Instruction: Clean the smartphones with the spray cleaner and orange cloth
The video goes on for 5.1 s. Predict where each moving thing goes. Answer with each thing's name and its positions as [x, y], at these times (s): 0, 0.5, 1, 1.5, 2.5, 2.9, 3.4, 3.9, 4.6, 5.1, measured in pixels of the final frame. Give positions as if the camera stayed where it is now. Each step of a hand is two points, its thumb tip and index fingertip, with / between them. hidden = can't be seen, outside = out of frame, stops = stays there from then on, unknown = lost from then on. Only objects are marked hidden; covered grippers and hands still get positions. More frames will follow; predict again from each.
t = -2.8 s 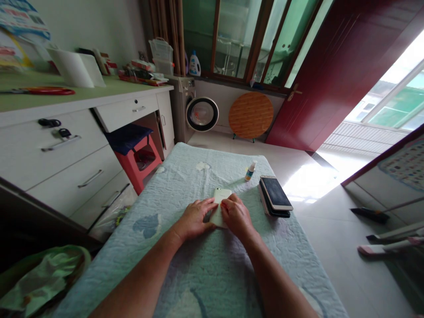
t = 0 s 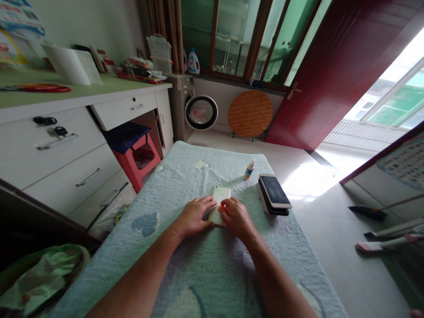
small orange cloth: [223, 208] [222, 210] [226, 203] [225, 212] [232, 201] [231, 208] [231, 210] [232, 200] [232, 205] [230, 209]
right hand: [223, 209]/[220, 207] [222, 210]/[221, 212] [226, 205]/[224, 204] [226, 212]/[226, 213] [232, 202]/[230, 206] [233, 209]/[230, 211] [233, 212]/[230, 214] [232, 201]/[230, 203] [232, 206]/[230, 208] [232, 211]/[230, 211]

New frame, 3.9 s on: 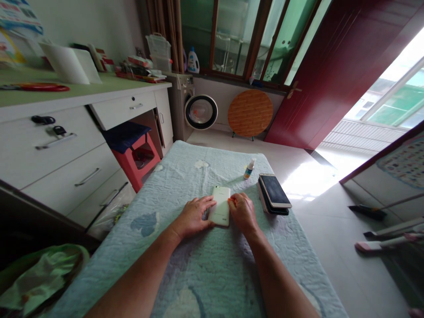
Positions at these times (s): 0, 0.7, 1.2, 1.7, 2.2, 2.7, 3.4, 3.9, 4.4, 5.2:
small orange cloth: [232, 200] [231, 205] [230, 209] [230, 209] [231, 207] [231, 208] [230, 208] [231, 203] [232, 197] [230, 185]
right hand: [231, 201]/[229, 202] [232, 206]/[230, 208] [232, 210]/[230, 211] [232, 210]/[230, 211] [232, 209]/[230, 210] [232, 209]/[230, 210] [232, 209]/[230, 211] [231, 204]/[230, 207] [232, 197]/[230, 200] [230, 186]/[228, 189]

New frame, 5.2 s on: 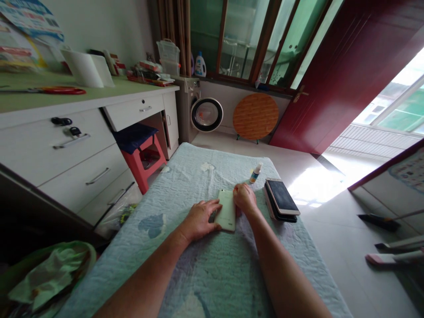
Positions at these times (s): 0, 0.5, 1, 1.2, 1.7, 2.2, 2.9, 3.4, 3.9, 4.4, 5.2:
small orange cloth: [236, 189] [222, 185] [232, 187] [230, 186] [223, 184] [232, 186] [224, 186] [233, 187] [225, 188] [221, 195] [231, 191]
right hand: [236, 190]/[234, 192] [223, 187]/[222, 189] [234, 189]/[231, 191] [232, 189]/[229, 191] [224, 187]/[222, 189] [234, 190]/[232, 191] [226, 188]/[224, 189] [235, 189]/[233, 191] [227, 189]/[225, 191] [223, 198]/[220, 199] [231, 192]/[229, 193]

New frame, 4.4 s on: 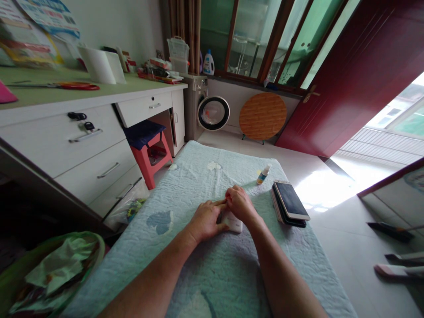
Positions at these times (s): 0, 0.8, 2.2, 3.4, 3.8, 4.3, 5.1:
small orange cloth: [228, 195] [238, 192] [235, 194] [236, 194] [234, 195] [236, 190] [238, 196]
right hand: [230, 198]/[226, 199] [238, 192]/[235, 194] [235, 196]/[233, 195] [236, 195]/[233, 196] [234, 196]/[231, 197] [236, 192]/[233, 190] [239, 197]/[234, 199]

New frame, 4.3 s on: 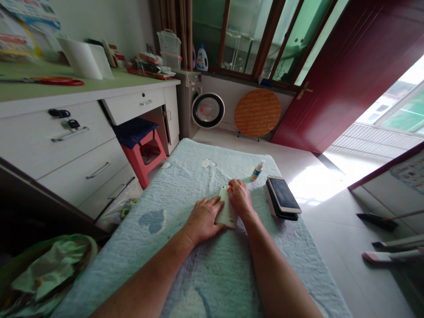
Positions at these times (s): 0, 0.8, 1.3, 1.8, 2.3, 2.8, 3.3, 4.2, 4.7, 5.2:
small orange cloth: [231, 186] [232, 193] [230, 192] [230, 193] [227, 191] [231, 192] [229, 193] [227, 192] [225, 194] [234, 192]
right hand: [231, 188]/[228, 187] [233, 193]/[229, 195] [230, 194]/[228, 193] [230, 194]/[228, 194] [227, 192]/[225, 193] [231, 194]/[229, 195] [229, 195]/[227, 196] [227, 195]/[225, 195] [226, 197]/[222, 199] [235, 193]/[233, 194]

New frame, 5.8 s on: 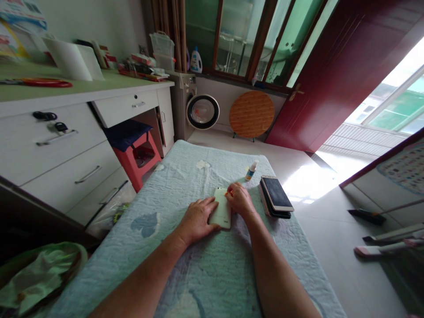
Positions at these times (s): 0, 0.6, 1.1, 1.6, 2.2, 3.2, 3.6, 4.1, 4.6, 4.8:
white smartphone: [222, 208] [221, 210] [222, 212] [223, 213] [226, 210] [223, 208] [218, 195] [212, 196] [220, 202] [220, 202]
left hand: [220, 228]/[219, 207] [219, 229]/[218, 207] [224, 235]/[221, 208] [227, 243]/[223, 210] [229, 229]/[230, 208] [230, 226]/[230, 214] [215, 205]/[215, 208] [208, 202]/[210, 194] [214, 205]/[212, 194] [212, 207]/[215, 199]
right hand: [229, 194]/[227, 194] [229, 194]/[227, 193] [228, 193]/[227, 192] [229, 193]/[227, 193] [233, 188]/[232, 191] [232, 187]/[231, 190] [233, 187]/[232, 189] [237, 190]/[233, 188] [233, 200]/[232, 200] [221, 204]/[227, 204]

